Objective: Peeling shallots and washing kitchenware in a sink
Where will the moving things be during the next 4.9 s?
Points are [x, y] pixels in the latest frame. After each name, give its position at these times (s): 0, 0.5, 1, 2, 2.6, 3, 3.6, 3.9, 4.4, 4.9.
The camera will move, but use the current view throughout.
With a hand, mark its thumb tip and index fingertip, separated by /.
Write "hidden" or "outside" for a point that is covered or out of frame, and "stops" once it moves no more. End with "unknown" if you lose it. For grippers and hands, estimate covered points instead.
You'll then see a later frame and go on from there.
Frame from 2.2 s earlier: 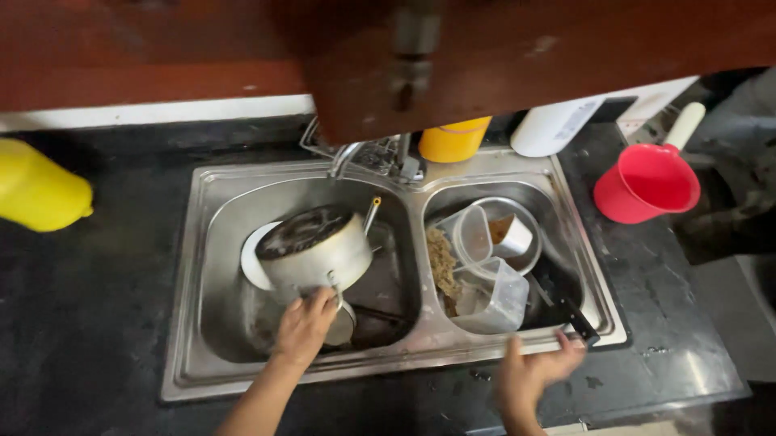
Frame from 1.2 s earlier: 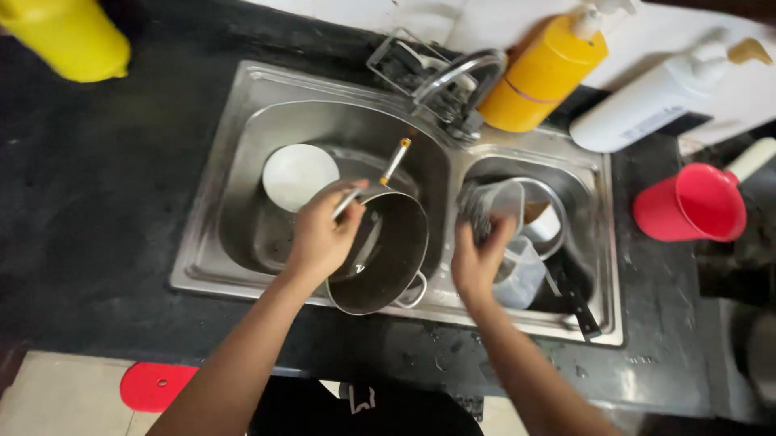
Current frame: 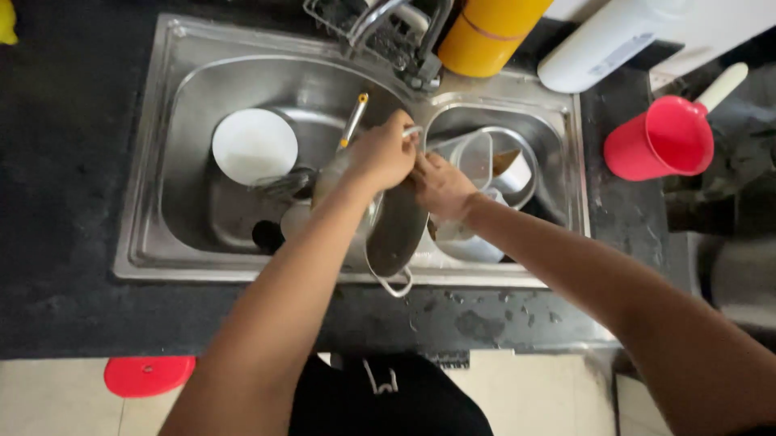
metal two-handled pot: [382, 224] [375, 234] [395, 226] [390, 240] [397, 236] [400, 244] [402, 248] [411, 238] [423, 215] [432, 222]
dark steel wool scrubber: hidden [399, 217] [419, 215] [462, 211] [453, 192] [400, 235] [417, 192] hidden hidden hidden
left hand: [411, 143]/[410, 136] [446, 143]/[437, 165] [430, 140]/[422, 170] [460, 158]/[434, 185] [437, 146]/[434, 165] [468, 167]/[446, 191] [456, 170]/[424, 189] [446, 166]/[422, 184] [439, 148]/[418, 167] [443, 147]/[427, 163]
right hand: [418, 188]/[408, 181] [378, 226]/[378, 221] [363, 241]/[367, 228] [439, 197]/[434, 194] [439, 191]/[448, 187] [395, 255]/[389, 244] [387, 188]/[391, 188] [360, 184]/[363, 183] [369, 172]/[371, 169] [358, 191]/[359, 193]

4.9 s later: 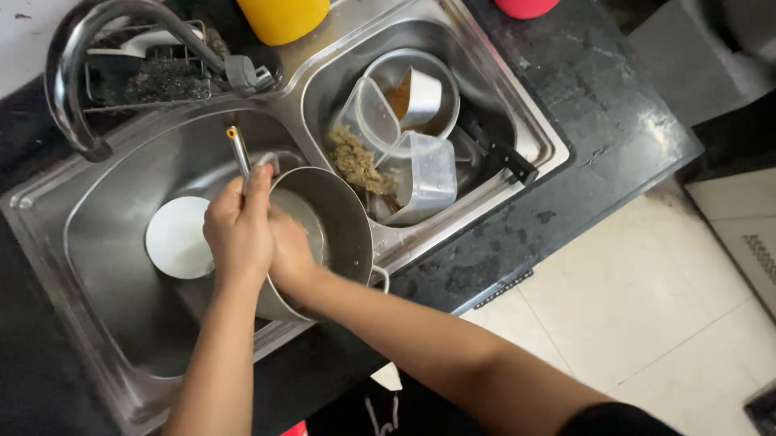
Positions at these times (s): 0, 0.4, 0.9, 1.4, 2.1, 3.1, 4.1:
metal two-handled pot: [315, 240] [313, 241] [299, 259] [301, 255] [303, 239] [298, 250] [317, 267]
dark steel wool scrubber: hidden hidden [288, 215] [290, 213] [308, 234] [286, 287] hidden
left hand: [262, 165]/[270, 184] [265, 173]/[274, 189] [246, 183]/[264, 205] [250, 183]/[266, 207] [257, 166]/[266, 202] [254, 174]/[270, 193] [311, 166]/[310, 199]
right hand: [262, 233]/[267, 233] [268, 242]/[273, 239] [310, 219]/[311, 217] [296, 206]/[301, 212] [299, 233]/[322, 211] [294, 290]/[305, 282] [301, 316]/[307, 308]

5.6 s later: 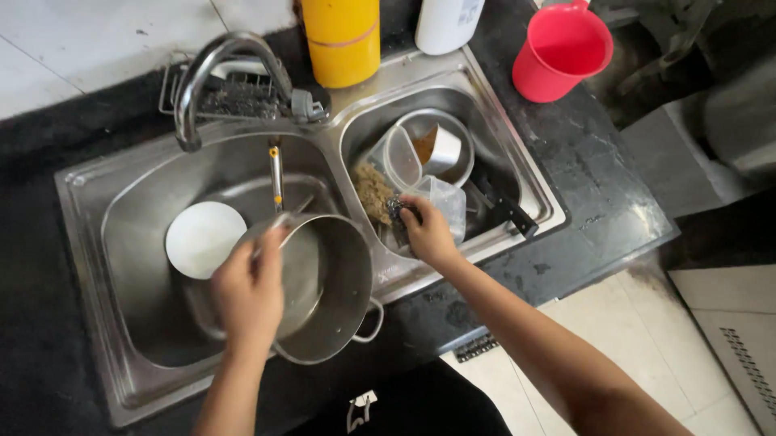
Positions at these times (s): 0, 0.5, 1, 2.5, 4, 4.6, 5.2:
metal two-handled pot: [313, 288] [252, 260] [274, 197] [215, 206] [187, 283] [151, 272] [302, 265]
dark steel wool scrubber: [398, 210] hidden hidden [417, 225] stops
tan mesh dishcloth: [372, 193] [372, 193] [372, 193] [372, 193] [372, 193] [377, 191] [433, 187]
left hand: [271, 235]/[277, 250] [185, 246]/[176, 232] [215, 166]/[219, 162] [170, 281]/[159, 269] [196, 289]/[203, 291] [229, 292]/[233, 297] [265, 240]/[251, 264]
right hand: [403, 212]/[399, 202] [330, 117]/[331, 128] [317, 113]/[319, 100] [187, 259]/[164, 251] [356, 132]/[353, 131] [384, 194]/[386, 189] [433, 169]/[411, 165]

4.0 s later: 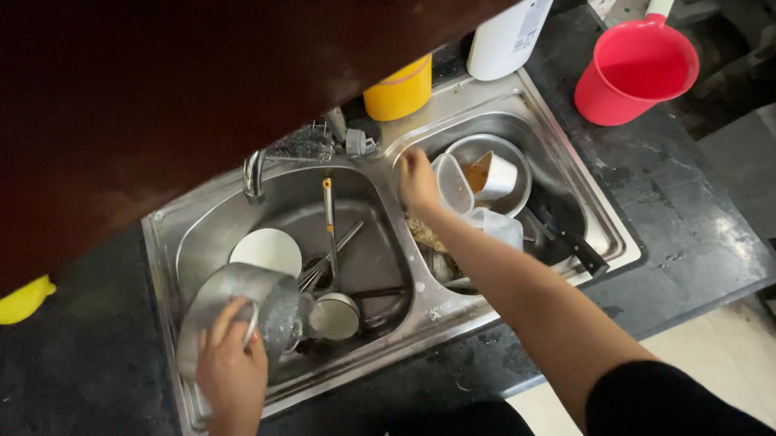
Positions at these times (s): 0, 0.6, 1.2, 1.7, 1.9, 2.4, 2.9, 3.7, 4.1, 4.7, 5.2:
metal two-handled pot: [240, 322] [209, 320] [348, 312] [377, 309] [385, 302] [381, 309] [374, 311] [377, 309] [379, 302] stops
tan mesh dishcloth: [424, 234] [423, 223] [489, 252] [440, 305] [371, 328] [384, 307] [347, 325] [367, 309] [353, 300] [364, 325] [357, 316]
left hand: [248, 327]/[254, 329] [278, 337]/[282, 342] [312, 288]/[299, 313] [364, 260]/[351, 273] [378, 241]/[370, 247] [385, 232]/[380, 240] [353, 242]/[364, 249] [355, 238]/[368, 245] [351, 233]/[362, 240] stops
right hand: [400, 160]/[396, 158] [428, 221]/[430, 214] [483, 212]/[458, 203] [428, 251]/[422, 264] [372, 258]/[357, 265] [395, 303]/[388, 295] [343, 271]/[336, 248] [372, 323]/[371, 307] [337, 284]/[338, 269] [356, 326]/[369, 314] [349, 323]/[360, 318]

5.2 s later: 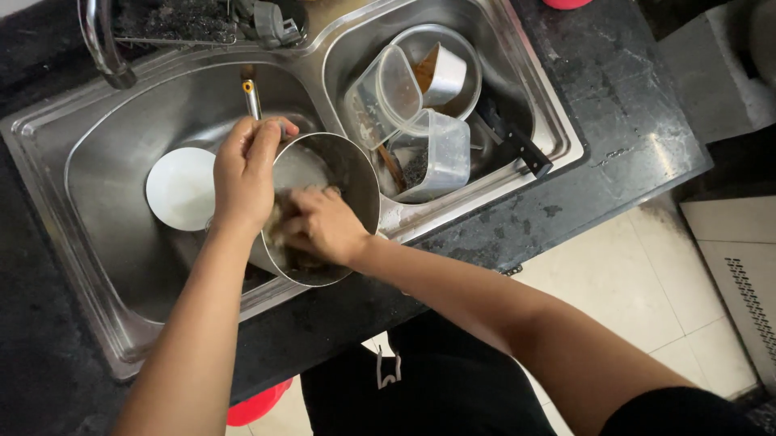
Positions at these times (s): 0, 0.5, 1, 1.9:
tan mesh dishcloth: [286, 228] [291, 249] [295, 170] [307, 234]
left hand: [275, 125]/[292, 136] [284, 122]/[299, 133] [270, 108]/[303, 127] [271, 115]/[298, 117]
right hand: [286, 242]/[299, 236] [283, 257]/[296, 252] [315, 154]/[308, 154] [297, 209]/[291, 213]

